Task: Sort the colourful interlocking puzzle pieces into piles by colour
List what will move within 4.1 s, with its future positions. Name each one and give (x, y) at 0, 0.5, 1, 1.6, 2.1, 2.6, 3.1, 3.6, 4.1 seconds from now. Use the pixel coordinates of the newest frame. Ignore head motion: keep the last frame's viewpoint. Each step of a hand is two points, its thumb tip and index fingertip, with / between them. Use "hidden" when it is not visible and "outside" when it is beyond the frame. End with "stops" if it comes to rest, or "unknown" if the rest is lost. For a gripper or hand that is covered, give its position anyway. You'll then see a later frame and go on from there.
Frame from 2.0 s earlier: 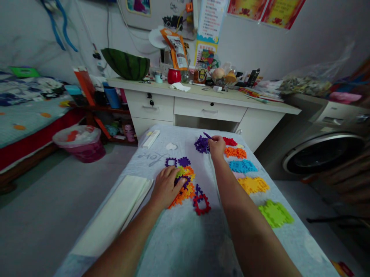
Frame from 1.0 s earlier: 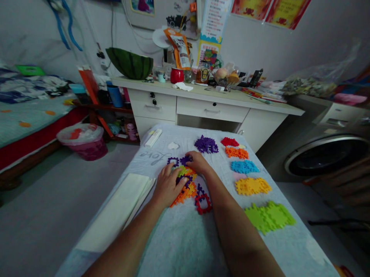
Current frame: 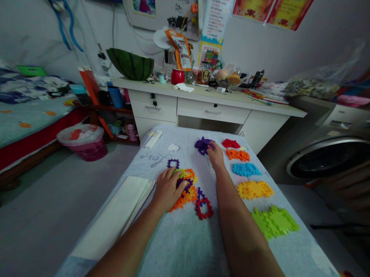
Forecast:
purple square frame piece: (173, 164) (175, 163) (181, 162) (209, 149) (207, 146) hidden hidden hidden hidden
orange open frame piece: (191, 174) (191, 174) (191, 174) (191, 174) (191, 174) (191, 172) (197, 158) (188, 168) (203, 152)
right hand: (209, 150)/(208, 142) (181, 164)/(176, 160) (185, 164)/(183, 158) (209, 146)/(214, 148) (209, 146)/(210, 143) (193, 172)/(190, 167) (198, 158)/(194, 154) (190, 175)/(190, 164) (203, 156)/(205, 150)

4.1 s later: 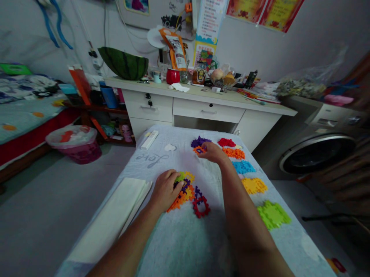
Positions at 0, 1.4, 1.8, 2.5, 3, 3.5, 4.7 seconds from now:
lime green puzzle piece: (180, 177) (184, 177) (194, 170) (254, 214) hidden hidden hidden
red square frame piece: (201, 206) (201, 206) (201, 206) (201, 206) (201, 206) (208, 201) (233, 142)
left hand: (183, 181)/(183, 178) (173, 180)/(178, 167) (180, 180)/(182, 173) (184, 183)/(185, 179) (189, 201)/(186, 180) (186, 207)/(187, 177) (190, 186)/(192, 181)
right hand: (200, 156)/(202, 149) (183, 183)/(182, 174) (197, 165)/(196, 170) (253, 208)/(250, 209) (223, 209)/(219, 200) (208, 210)/(204, 193) (232, 143)/(234, 144)

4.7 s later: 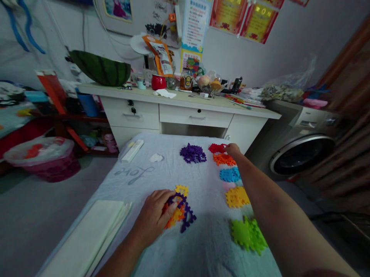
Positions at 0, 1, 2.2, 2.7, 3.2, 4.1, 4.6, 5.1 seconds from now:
yellow square frame piece: (182, 190) (182, 190) (198, 186) (236, 185) (230, 202) hidden hidden hidden
purple square frame piece: (177, 200) (177, 200) (177, 200) (177, 200) (177, 200) (189, 202) (190, 161) (187, 163)
orange window square piece: hidden hidden hidden hidden hidden (168, 215) (165, 203) (160, 199)
left hand: (176, 204)/(179, 197) (172, 204)/(178, 193) (173, 205)/(180, 204) (173, 205)/(180, 203) (174, 205)/(179, 204) (177, 225)/(176, 201) (173, 206)/(171, 198) (170, 198)/(166, 191)
right hand: (223, 148)/(225, 150) (196, 190)/(192, 183) (204, 184)/(203, 178) (240, 184)/(239, 180) (226, 189)/(223, 186) (191, 204)/(193, 200) (190, 165)/(190, 162) (186, 169)/(185, 164)

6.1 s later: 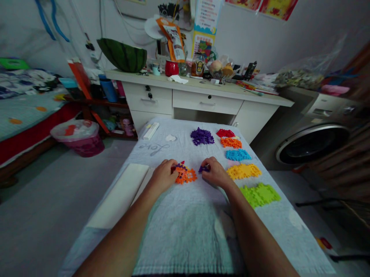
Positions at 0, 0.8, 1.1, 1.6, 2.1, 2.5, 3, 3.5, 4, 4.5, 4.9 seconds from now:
purple triangle piece: (204, 168) (204, 140) (203, 134) hidden hidden hidden hidden hidden hidden hidden hidden
orange square frame piece: (190, 176) (190, 176) (190, 176) (190, 176) (182, 184) (191, 176) (199, 166) (204, 167) (209, 162) (238, 139) (238, 141)
right hand: (205, 173)/(202, 168) (203, 144)/(201, 141) (203, 137)/(202, 135) (199, 145)/(196, 144) (192, 187)/(188, 173) (197, 175)/(194, 171) (203, 164)/(204, 163) (209, 176)/(201, 165) (210, 167)/(209, 162) (242, 141)/(244, 142) (240, 143)/(241, 144)

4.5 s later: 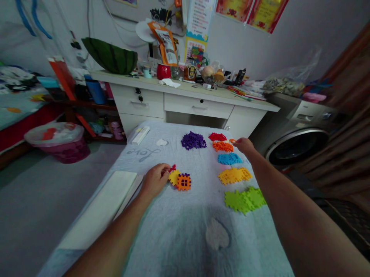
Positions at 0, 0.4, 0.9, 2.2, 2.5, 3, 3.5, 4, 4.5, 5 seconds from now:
orange window square piece: (184, 182) (184, 182) (184, 182) (215, 151) (229, 142) (227, 144) hidden hidden hidden hidden
solid purple square piece: (184, 179) (184, 179) (184, 179) (184, 179) (184, 179) (184, 179) (184, 179) (186, 176) (196, 175) (194, 166)
right hand: (233, 144)/(235, 145) (232, 146)/(233, 147) (215, 148)/(214, 148) (213, 156)/(213, 148) (228, 146)/(230, 140) (230, 146)/(231, 142) (206, 161)/(205, 155) (188, 182)/(186, 177) (194, 176)/(197, 166) (192, 170)/(193, 161)

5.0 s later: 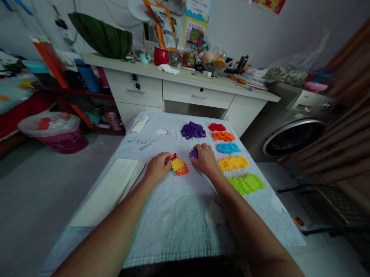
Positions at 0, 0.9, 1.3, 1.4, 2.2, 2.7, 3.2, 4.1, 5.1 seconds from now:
solid purple square piece: (194, 154) (223, 121) (222, 123) (220, 125) (199, 126) hidden hidden hidden hidden
solid yellow square piece: (177, 165) (177, 165) (177, 165) (177, 165) (177, 165) (177, 164) (181, 161) (221, 158) hidden
right hand: (192, 158)/(193, 150) (227, 113)/(223, 119) (220, 125)/(224, 124) (218, 127)/(222, 125) (197, 127)/(197, 124) (177, 179)/(176, 160) (186, 160)/(185, 163) (221, 162)/(221, 153) (182, 177)/(179, 169)

